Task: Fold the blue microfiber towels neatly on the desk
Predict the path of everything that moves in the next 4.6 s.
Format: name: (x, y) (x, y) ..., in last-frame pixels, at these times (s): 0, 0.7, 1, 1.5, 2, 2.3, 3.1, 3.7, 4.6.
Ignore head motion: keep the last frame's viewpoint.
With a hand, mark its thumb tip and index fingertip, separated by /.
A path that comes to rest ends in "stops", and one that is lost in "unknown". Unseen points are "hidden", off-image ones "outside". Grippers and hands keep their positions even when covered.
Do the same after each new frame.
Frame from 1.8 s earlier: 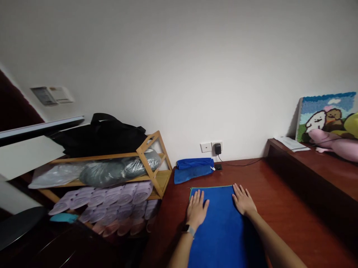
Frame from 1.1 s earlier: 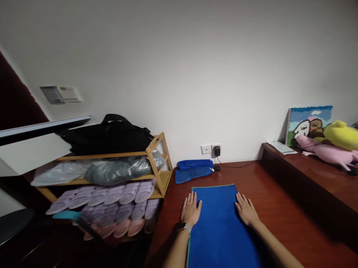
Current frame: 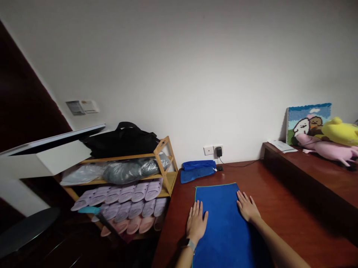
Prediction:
left hand: (206, 212)/(201, 202) (207, 210)/(202, 200) (238, 212)/(234, 201) (205, 220)/(199, 209) (205, 221)/(199, 210) (205, 221)/(199, 209) (241, 223)/(236, 209) (206, 224)/(200, 212) (236, 233)/(233, 216)
right hand: (237, 201)/(237, 192) (239, 211)/(239, 201) (240, 212)/(239, 201) (239, 212)/(239, 201) (240, 215)/(241, 204) (243, 226)/(243, 213) (243, 225)/(241, 212) (243, 225)/(243, 212) (247, 237)/(247, 222)

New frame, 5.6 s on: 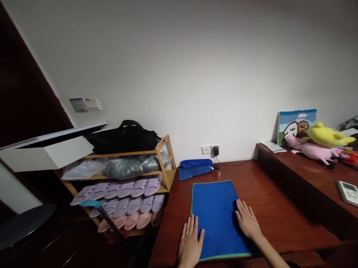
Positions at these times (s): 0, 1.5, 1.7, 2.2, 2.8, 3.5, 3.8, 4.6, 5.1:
left hand: (203, 230)/(197, 216) (197, 210)/(193, 200) (198, 210)/(193, 201) (198, 211)/(193, 201) (195, 210)/(192, 201) (214, 190)/(211, 184) (202, 190)/(198, 183) (225, 190)/(222, 183) (192, 193)/(189, 188)
right hand: (236, 212)/(237, 202) (235, 210)/(236, 200) (235, 209)/(235, 200) (227, 189)/(229, 183) stops

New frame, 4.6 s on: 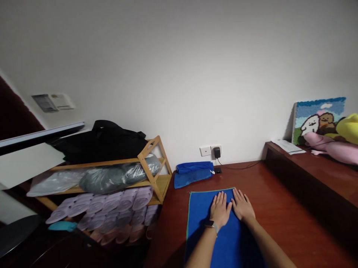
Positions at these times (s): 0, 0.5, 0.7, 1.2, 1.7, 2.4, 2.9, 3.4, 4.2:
left hand: (229, 203)/(226, 193) (189, 206)/(185, 198) (181, 213)/(179, 203) (179, 214)/(180, 204) (179, 213)/(180, 203) (234, 213)/(230, 200) (197, 226)/(193, 211) (198, 224)/(192, 210) (207, 232)/(199, 217)
right hand: (232, 200)/(233, 190) (232, 200)/(233, 190) (232, 200)/(234, 190) (233, 200)/(234, 191) (236, 213)/(237, 201) (237, 212)/(236, 200) (236, 212)/(237, 200) (239, 226)/(240, 212) (239, 226)/(240, 211)

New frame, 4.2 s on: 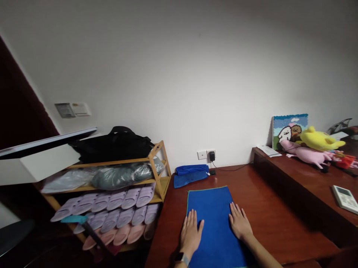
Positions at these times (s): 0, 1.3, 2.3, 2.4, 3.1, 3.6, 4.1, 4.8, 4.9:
left hand: (204, 221)/(197, 210) (207, 230)/(201, 217) (229, 239)/(225, 221) (237, 242)/(233, 224) (195, 261)/(190, 242) (192, 260)/(189, 241) (232, 242)/(227, 226) (193, 260)/(190, 242) (192, 261)/(190, 242)
right hand: (230, 215)/(231, 205) (231, 222)/(232, 211) (237, 238)/(235, 223) (238, 239)/(235, 223) (239, 240)/(238, 225) (239, 247)/(237, 231) (238, 247)/(236, 231) (236, 229)/(235, 218) (233, 226)/(233, 214)

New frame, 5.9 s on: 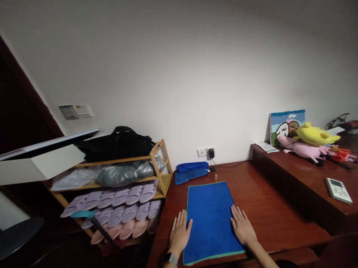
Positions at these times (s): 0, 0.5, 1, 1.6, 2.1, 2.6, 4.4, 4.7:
blue microfiber towel with green trim: (212, 220) (212, 220) (212, 220) (212, 220) (212, 220) (232, 215) (241, 174) (242, 175)
left hand: (192, 220)/(187, 211) (189, 222)/(187, 212) (211, 206)/(208, 196) (189, 212)/(185, 204) (174, 212)/(171, 204) (174, 212)/(172, 204) unknown
right hand: (231, 218)/(231, 207) (228, 205)/(227, 197) (226, 205)/(226, 196) (226, 205)/(227, 196) (227, 205)/(227, 197) (252, 212)/(254, 204) (231, 171)/(237, 168) (231, 173)/(237, 169)

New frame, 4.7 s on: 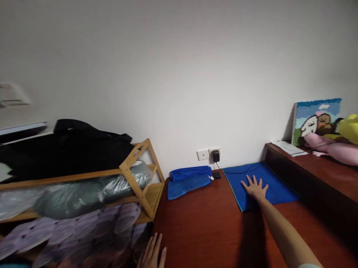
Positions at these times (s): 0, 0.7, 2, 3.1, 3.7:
blue microfiber towel with white tag: (189, 186) (189, 188) outside outside hidden
left hand: (161, 252)/(162, 234) (162, 254)/(162, 236) outside outside outside
right hand: (241, 181)/(248, 175) (206, 188)/(206, 179) outside outside unknown

